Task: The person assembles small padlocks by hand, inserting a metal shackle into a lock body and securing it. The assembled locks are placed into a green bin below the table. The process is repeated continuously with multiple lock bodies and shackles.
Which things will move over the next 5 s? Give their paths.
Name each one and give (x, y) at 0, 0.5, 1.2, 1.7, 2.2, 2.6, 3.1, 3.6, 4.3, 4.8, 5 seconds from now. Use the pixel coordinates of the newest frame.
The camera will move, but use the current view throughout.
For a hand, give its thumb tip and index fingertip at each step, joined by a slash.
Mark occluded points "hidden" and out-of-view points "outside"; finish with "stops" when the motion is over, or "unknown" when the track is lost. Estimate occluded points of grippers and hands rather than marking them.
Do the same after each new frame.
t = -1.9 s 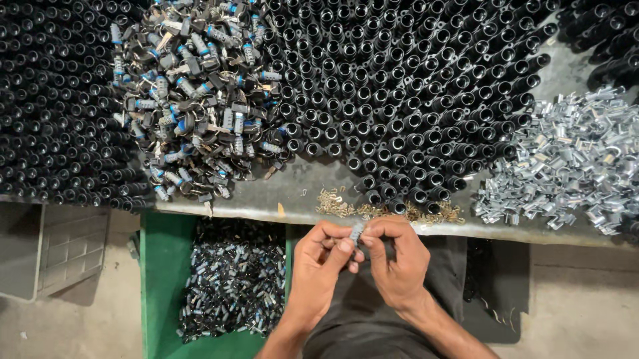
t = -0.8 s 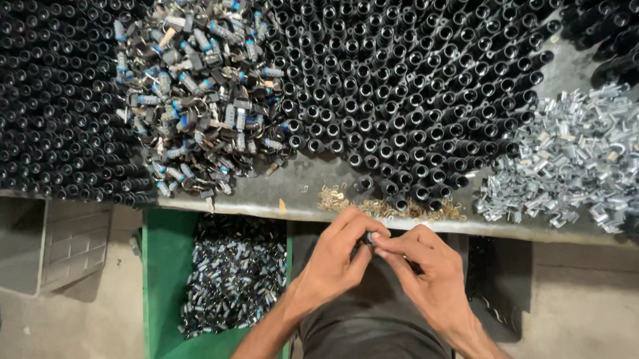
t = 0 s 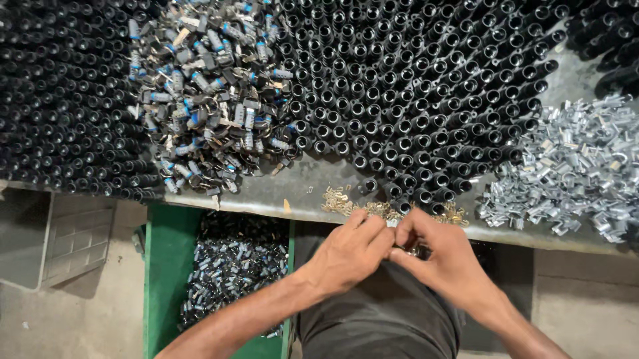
grey lock cylinder with keys: (279, 145) (279, 145) (274, 149) (313, 224) (355, 227) (427, 243) (374, 230) (378, 238) hidden hidden hidden
black lock housing: (370, 186) (370, 186) (370, 186) (370, 186) (370, 186) (369, 186) (366, 229) hidden hidden hidden hidden
grey lock cylinder with keys: hidden hidden hidden hidden hidden hidden hidden hidden (277, 161) (287, 170) (300, 205)
left hand: (384, 250)/(384, 239) (373, 238)/(381, 218) (273, 154)/(266, 142) (303, 207)/(319, 216) (351, 237)/(354, 231) (375, 195)/(363, 177) (367, 226)/(382, 213) (363, 246)/(376, 233) (280, 181)/(273, 177) (285, 176)/(277, 166) (290, 202)/(307, 196)
right hand: (388, 252)/(400, 237) (386, 248)/(386, 235) (330, 232)/(327, 210) (344, 222)/(343, 217) (369, 232)/(372, 222) (426, 238)/(419, 230) (385, 245)/(383, 230) (386, 248)/(389, 241) (329, 235)/(324, 220) (348, 221)/(345, 216) (345, 218)/(343, 213)

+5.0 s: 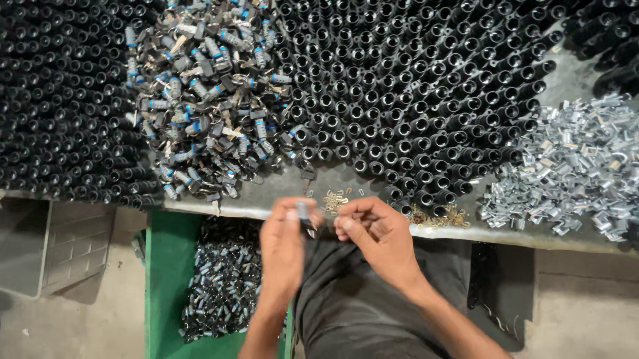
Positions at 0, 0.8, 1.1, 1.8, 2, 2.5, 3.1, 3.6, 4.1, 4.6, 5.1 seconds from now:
grey lock cylinder with keys: (303, 211) (382, 224) (379, 229) (352, 234) (353, 236) hidden hidden hidden hidden hidden hidden
black lock housing: (309, 154) (309, 154) (302, 170) (345, 236) hidden hidden hidden hidden hidden hidden hidden
grey lock cylinder with keys: (294, 160) (294, 160) (294, 160) (294, 160) (294, 160) (294, 160) (306, 180) (349, 218) (382, 224) (374, 214) (361, 230)
black lock housing: (326, 155) (326, 155) (326, 155) (326, 155) (326, 155) (326, 155) (326, 155) (326, 155) (326, 155) (345, 211) (356, 231)
left hand: (292, 208)/(309, 202) (327, 185)/(320, 179) (307, 178)/(295, 174) (346, 235)/(358, 223) (343, 242)/(359, 225) (313, 189)/(306, 170) (311, 185)/(301, 173) (343, 226)/(348, 218) (345, 203)/(342, 199) (352, 219)/(347, 199) (352, 226)/(364, 215)
right hand: (348, 224)/(346, 218) (384, 223)/(367, 216) (376, 227)/(364, 222) (360, 245)/(368, 233) (356, 242)/(362, 237) (424, 308)/(413, 280) (333, 229)/(337, 222) (365, 220)/(370, 215) (388, 222)/(378, 211) (380, 227)/(365, 206) (371, 240)/(372, 225)

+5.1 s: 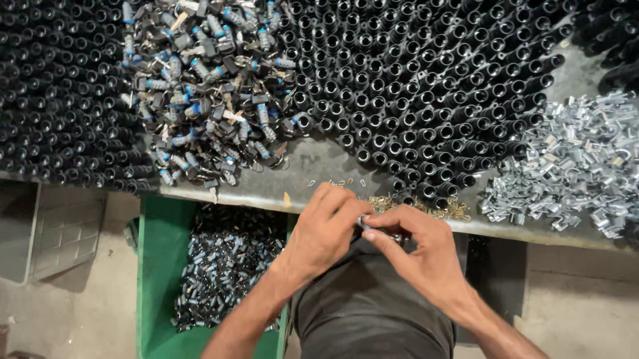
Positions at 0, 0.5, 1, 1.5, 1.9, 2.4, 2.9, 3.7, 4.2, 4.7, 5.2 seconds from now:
grey lock cylinder with keys: (365, 221) (363, 220) (384, 231) hidden hidden hidden hidden hidden hidden hidden hidden
grey lock cylinder with keys: (262, 151) (262, 151) (262, 151) (252, 152) (265, 170) (312, 194) (355, 213) (417, 223) (377, 217) (369, 232) (393, 235)
black lock housing: (363, 156) (363, 156) (363, 156) (363, 156) (363, 156) (363, 156) (363, 156) (357, 165) (360, 216) (363, 234) hidden
left hand: (353, 219)/(366, 208) (354, 218)/(366, 207) (367, 233)/(376, 197) (269, 156)/(251, 158) (281, 172)/(259, 165) (312, 205)/(311, 188) (349, 223)/(355, 208) (365, 180)/(357, 178) (364, 222)/(372, 208) (360, 233)/(368, 216) (377, 236)/(384, 216)
right hand: (371, 233)/(373, 219) (368, 231)/(382, 221) (377, 238)/(380, 227) (409, 291)/(404, 267) (333, 223)/(330, 210) (352, 218)/(354, 208) (369, 217)/(378, 210) (414, 220)/(397, 213) (384, 227)/(381, 213) (367, 241)/(382, 231) (389, 239)/(392, 230)

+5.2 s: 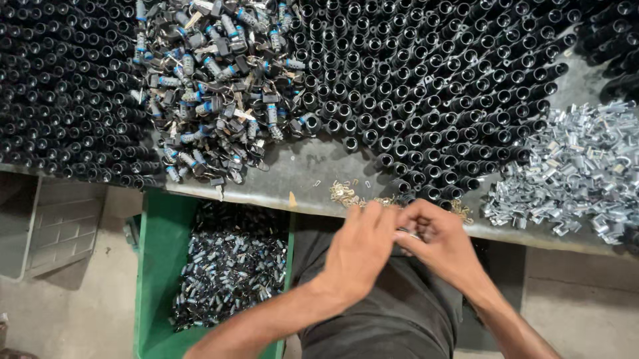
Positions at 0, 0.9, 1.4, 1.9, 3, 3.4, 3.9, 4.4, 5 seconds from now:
grey lock cylinder with keys: (272, 114) (273, 114) (238, 153) (333, 205) (398, 227) (397, 207) (378, 220) (453, 259) hidden
black lock housing: (351, 144) (351, 144) (351, 144) (351, 144) (351, 144) (373, 178) (373, 221) hidden hidden
left hand: (383, 233)/(391, 214) (285, 118)/(261, 111) (250, 153)/(233, 147) (326, 208)/(333, 201) (363, 206)/(364, 205) (372, 193)/(366, 177) (370, 215)/(390, 196) (430, 281)/(439, 239) (299, 158)/(291, 153)
right hand: (394, 237)/(398, 228) (498, 299)/(479, 288) (354, 223)/(352, 210) (365, 216)/(363, 204) (396, 231)/(385, 220) (406, 221)/(389, 200) (388, 230)/(390, 217) (453, 278)/(451, 253) (358, 224)/(356, 215)

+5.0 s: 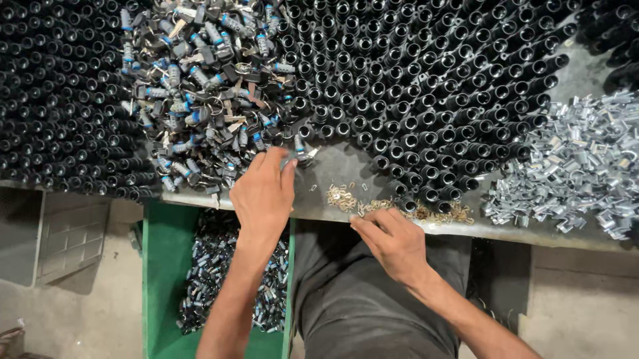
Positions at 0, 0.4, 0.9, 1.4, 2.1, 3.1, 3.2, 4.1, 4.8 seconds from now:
grey lock cylinder with keys: (291, 160) (295, 165) (346, 218) (358, 220) (378, 213) (419, 244) hidden hidden hidden
black lock housing: (306, 132) (306, 132) (306, 132) (306, 132) (339, 200) hidden hidden hidden hidden
grey lock cylinder with keys: hidden hidden hidden hidden hidden hidden hidden (263, 136) (362, 221)
left hand: (294, 162)/(286, 157) (298, 163)/(289, 159) (334, 215)/(346, 213) (347, 218)/(352, 221) (350, 202)/(330, 194) (407, 241)/(422, 211) (446, 295)/(454, 245) (269, 142)/(257, 142) (355, 230)/(358, 217)
right hand: (357, 228)/(354, 218) (370, 228)/(369, 219) (355, 219)/(364, 215) (362, 224)/(362, 208) (387, 225)/(370, 201) (417, 249)/(420, 236) (469, 274)/(469, 263) (371, 230)/(372, 224) (373, 225)/(383, 222)

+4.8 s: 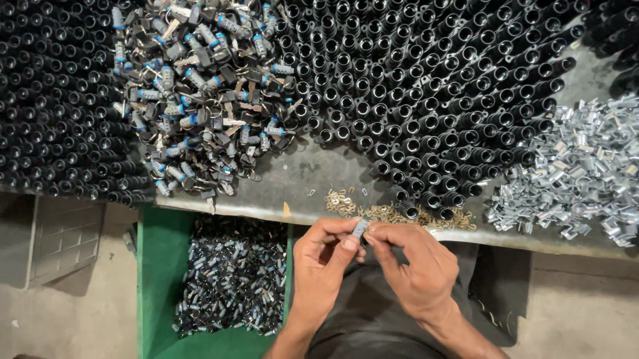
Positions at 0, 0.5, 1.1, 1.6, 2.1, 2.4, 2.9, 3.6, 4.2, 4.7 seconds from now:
grey lock cylinder with keys: (359, 229) (396, 235) (374, 220) (374, 238) hidden hidden hidden hidden hidden hidden
black lock housing: (326, 137) (326, 137) (356, 219) (367, 240) hidden hidden hidden hidden hidden hidden
grey lock cylinder with keys: hidden hidden hidden hidden hidden (248, 136) (321, 221) (353, 225) (408, 253) (399, 218)
black lock housing: (382, 168) (382, 168) (382, 168) (382, 168) (382, 168) (382, 168) (382, 168) (382, 168) (382, 168) (371, 214)
left hand: (353, 239)/(356, 225) (348, 184)/(340, 178) (364, 225)/(364, 209) (363, 234)/(379, 217) (310, 200)/(314, 175) (275, 143)/(266, 132) (313, 211)/(324, 205) (346, 229)/(343, 225) (362, 205)/(362, 201) (376, 222)/(379, 203)
right hand: (371, 234)/(382, 231) (403, 238)/(389, 228) (380, 229)/(376, 212) (373, 241)/(381, 236) (472, 320)/(464, 299) (353, 242)/(351, 223) (355, 228)/(358, 222) (361, 232)/(370, 228) (414, 256)/(397, 242) (403, 234)/(397, 206)

